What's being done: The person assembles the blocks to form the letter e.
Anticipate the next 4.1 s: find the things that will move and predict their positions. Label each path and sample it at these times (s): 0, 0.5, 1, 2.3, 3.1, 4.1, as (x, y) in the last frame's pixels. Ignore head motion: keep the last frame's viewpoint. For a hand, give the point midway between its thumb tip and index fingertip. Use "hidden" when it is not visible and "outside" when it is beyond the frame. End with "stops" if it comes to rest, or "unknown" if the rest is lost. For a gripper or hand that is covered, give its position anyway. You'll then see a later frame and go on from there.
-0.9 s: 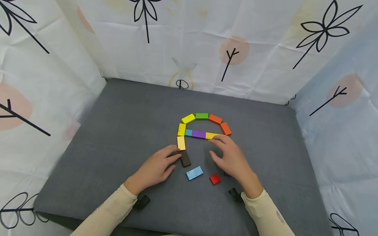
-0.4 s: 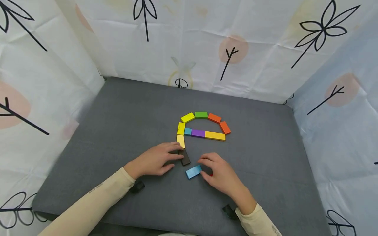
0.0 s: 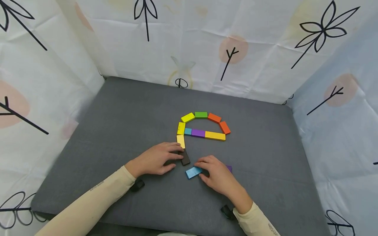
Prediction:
left hand: (177, 163) (177, 163) (177, 164) (178, 164) (183, 169) (190, 182)
right hand: (195, 172) (195, 175) (197, 176) (196, 175) (211, 167) (213, 181)

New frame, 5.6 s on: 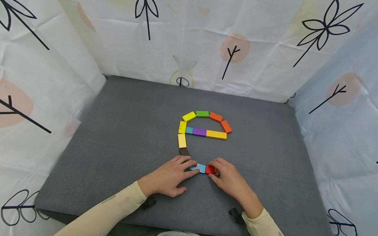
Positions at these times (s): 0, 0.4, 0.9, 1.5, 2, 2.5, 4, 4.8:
small dark purple block: (229, 168) (229, 168) (229, 168) (229, 168) (229, 168) (229, 169) (223, 170) (218, 172)
right hand: (207, 174) (207, 174) (206, 173) (206, 173) (222, 165) (229, 169) (221, 174) (215, 175)

